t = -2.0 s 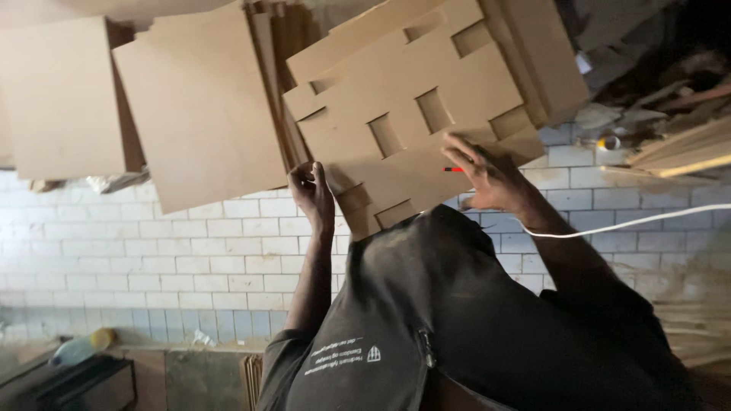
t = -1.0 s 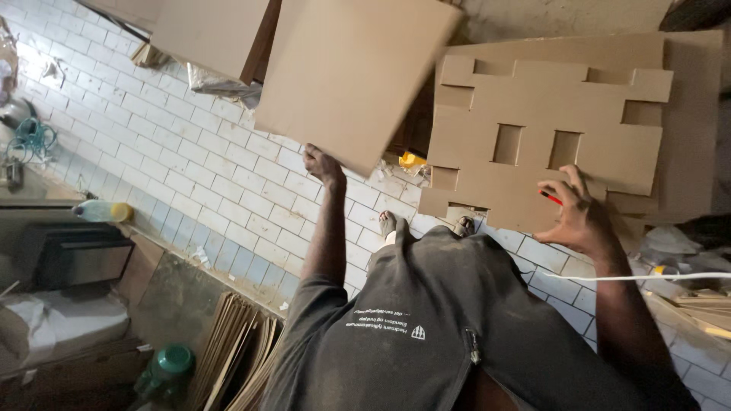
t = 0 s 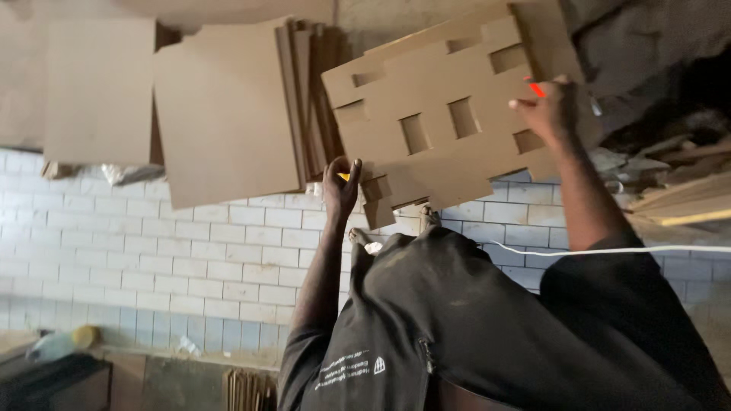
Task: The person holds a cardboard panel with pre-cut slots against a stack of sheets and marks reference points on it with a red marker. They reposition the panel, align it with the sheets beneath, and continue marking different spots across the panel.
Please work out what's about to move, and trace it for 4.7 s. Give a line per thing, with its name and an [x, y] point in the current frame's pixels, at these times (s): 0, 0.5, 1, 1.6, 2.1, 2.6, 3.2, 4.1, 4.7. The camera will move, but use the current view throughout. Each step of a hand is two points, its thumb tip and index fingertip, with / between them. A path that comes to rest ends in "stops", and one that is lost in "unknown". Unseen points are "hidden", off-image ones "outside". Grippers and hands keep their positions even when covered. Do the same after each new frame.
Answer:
slotted brown template panel: [437, 123] [433, 124] [410, 160] [459, 121] [446, 111] [432, 105] [420, 98] [416, 137] [413, 137]
red marker pencil: [536, 89] [527, 90] [516, 142] [555, 127] [556, 129] [543, 125] [540, 117] [417, 106] [330, 102]
plain brown sheet: [416, 132] [410, 136] [386, 171] [458, 114] [452, 120] [448, 113] [446, 107] [393, 147] [392, 148]
left hand: [356, 159]/[346, 157] [360, 151]/[346, 165] [336, 170]/[328, 173] [321, 155]/[305, 150] [325, 151]/[300, 138] [325, 142]/[300, 134] [326, 147]/[299, 139] [357, 170]/[348, 171] [356, 169]/[351, 164]
right hand: [506, 101]/[527, 83] [502, 104]/[530, 100] [487, 151]/[511, 141] [530, 114]/[549, 106] [522, 113]/[533, 112] [507, 109]/[527, 96] [504, 111]/[530, 106] [408, 98]/[410, 107] [312, 100]/[316, 98]

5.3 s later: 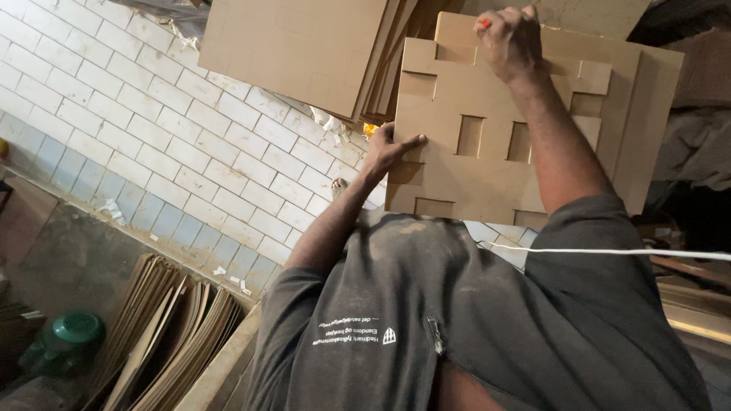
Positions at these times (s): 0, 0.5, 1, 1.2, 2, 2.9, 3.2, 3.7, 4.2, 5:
red marker pencil: [484, 24] [439, 75] [443, 79] [443, 58] [434, 174] [441, 192] [433, 221] [461, 216] [486, 132] [478, 133]
right hand: [470, 17]/[480, 25] [432, 73]/[431, 72] [431, 76]/[431, 79] [437, 55]/[443, 58] [427, 176]/[424, 170] [435, 193]/[439, 195] [426, 221]/[428, 216] [452, 216]/[458, 217] [485, 132]/[479, 131] [476, 135]/[472, 136]

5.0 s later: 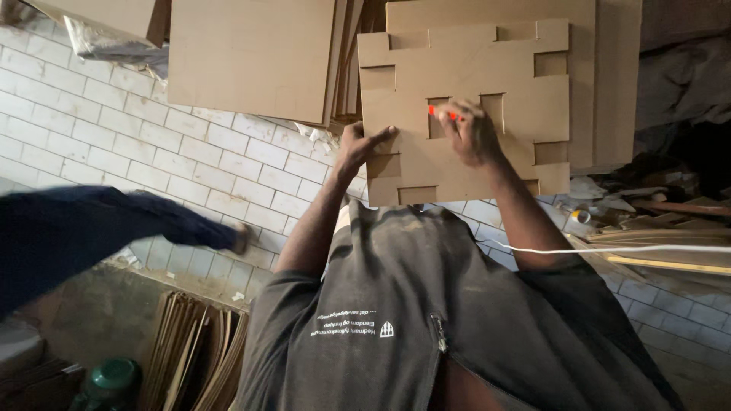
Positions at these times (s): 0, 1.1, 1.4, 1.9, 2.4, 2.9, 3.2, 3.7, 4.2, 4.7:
red marker pencil: [444, 113] [515, 115] [500, 99] [517, 118] [523, 33] outside [575, 49] [568, 63] [591, 130] [565, 156]
plain brown sheet: [437, 126] [487, 114] [483, 119] [485, 115] [487, 116] [488, 118] [492, 118] stops
left hand: [392, 130]/[385, 128] [431, 144]/[421, 101] [442, 152]/[422, 90] [440, 156]/[452, 91] [441, 157]/[450, 94] [440, 157]/[453, 96] stops
right hand: [441, 115]/[439, 118] [509, 111]/[516, 112] [497, 98]/[492, 99] [515, 106]/[511, 115] [513, 15]/[506, 20] outside/[545, 4] [571, 26]/[559, 41] [568, 51]/[556, 60] [588, 118]/[575, 130] [567, 153]/[561, 157]

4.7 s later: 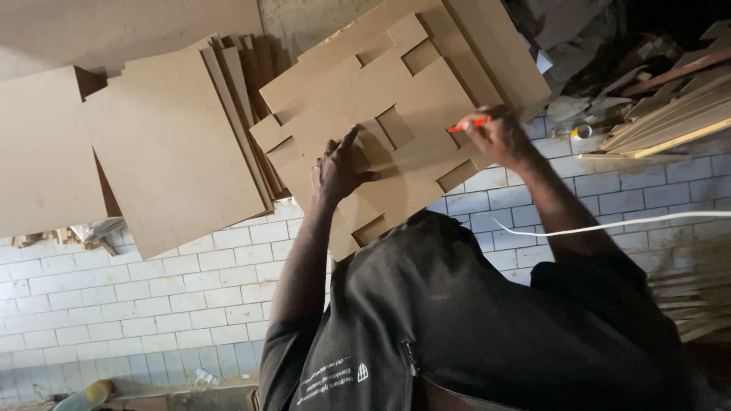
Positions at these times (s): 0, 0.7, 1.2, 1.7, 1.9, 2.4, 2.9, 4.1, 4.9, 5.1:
slotted brown template panel: [373, 136] [374, 136] [373, 137] [371, 138] [372, 134] [390, 127] [392, 116] [396, 106] [385, 109] [385, 115]
red marker pencil: [471, 124] [459, 182] [458, 182] [419, 170] [412, 171] [424, 155] [419, 146] hidden hidden hidden
plain brown sheet: [395, 127] [396, 127] [394, 127] [391, 126] [352, 152] [364, 142] [154, 164] [156, 156] stops
left hand: [377, 181]/[355, 126] [379, 181]/[355, 127] [380, 181]/[355, 126] [343, 185]/[325, 171] [296, 195]/[299, 197] [293, 190]/[311, 201] [187, 225]/[213, 216] [285, 191]/[280, 192] [332, 165]/[297, 157] [326, 168]/[297, 161]
right hand: [468, 122]/[469, 125] [460, 187]/[460, 182] [456, 186]/[457, 183] [423, 196]/[415, 168] [419, 207]/[398, 158] [440, 193]/[410, 153] [436, 187]/[409, 147] [442, 103]/[453, 99] [427, 94]/[445, 90] [430, 102]/[452, 91]

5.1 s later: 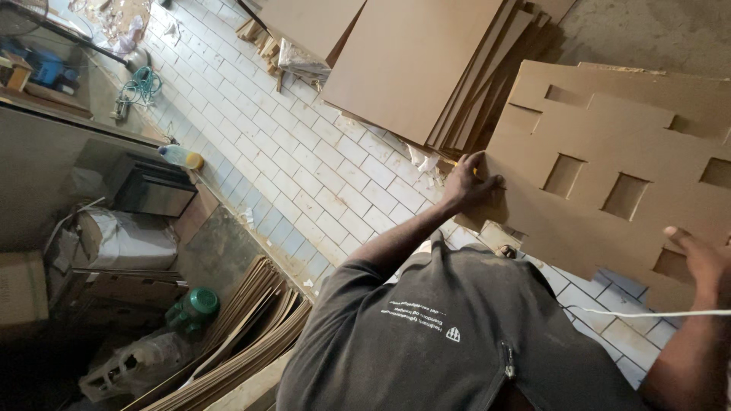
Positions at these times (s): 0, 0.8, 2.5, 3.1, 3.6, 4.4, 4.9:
slotted brown template panel: [600, 185] [588, 193] [648, 143] [645, 141] [647, 140] [659, 140] [613, 162]
red marker pencil: hidden [723, 238] hidden hidden hidden outside outside
plain brown sheet: [564, 176] [552, 187] [603, 144] [600, 142] [595, 144] [686, 164] [646, 170]
left hand: [503, 177]/[484, 150] [509, 153]/[491, 160] [520, 121]/[504, 104] [514, 127]/[498, 88] [517, 126]/[498, 99] [521, 128]/[502, 107] [511, 155]/[486, 143]
right hand: [654, 214]/[686, 226] [656, 237]/[714, 247] unknown

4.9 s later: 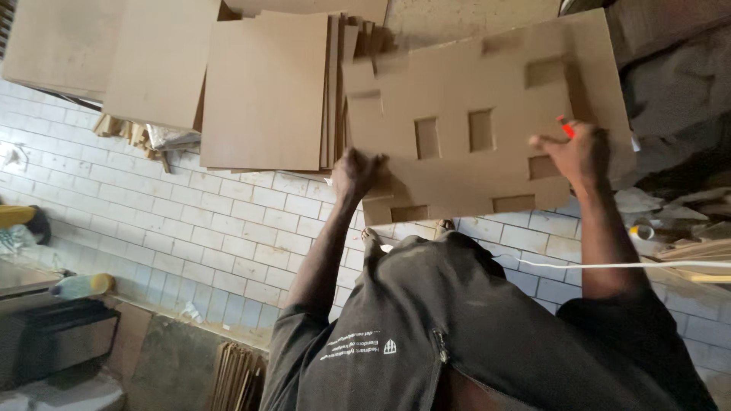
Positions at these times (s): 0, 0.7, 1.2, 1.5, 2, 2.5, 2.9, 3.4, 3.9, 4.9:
slotted brown template panel: [457, 132] [462, 144] [472, 140] [470, 138] stops
red marker pencil: [567, 128] [481, 110] [401, 91] [397, 90] [422, 63] [382, 114] [382, 122] [395, 94] [403, 193] [416, 175]
plain brown sheet: [480, 130] [436, 151] [447, 150] [447, 148] [446, 147] [444, 150] [442, 150] [442, 146] [444, 145] [442, 138]
left hand: [383, 158]/[359, 156] [394, 170]/[387, 168] [407, 165]/[400, 161] [405, 165]/[400, 161] [403, 164]/[398, 160] [402, 164]/[397, 159] [401, 164]/[397, 159] [399, 164]/[398, 164] [399, 164]/[397, 171] [401, 161]/[401, 164]
right hand: [532, 141]/[560, 126] [469, 97]/[476, 107] [382, 87]/[383, 82] [380, 85]/[382, 85] [406, 68]/[413, 62] [375, 117]/[372, 115] [374, 125]/[372, 124] [382, 98]/[390, 97] [399, 201]/[392, 191] [411, 179]/[417, 177]

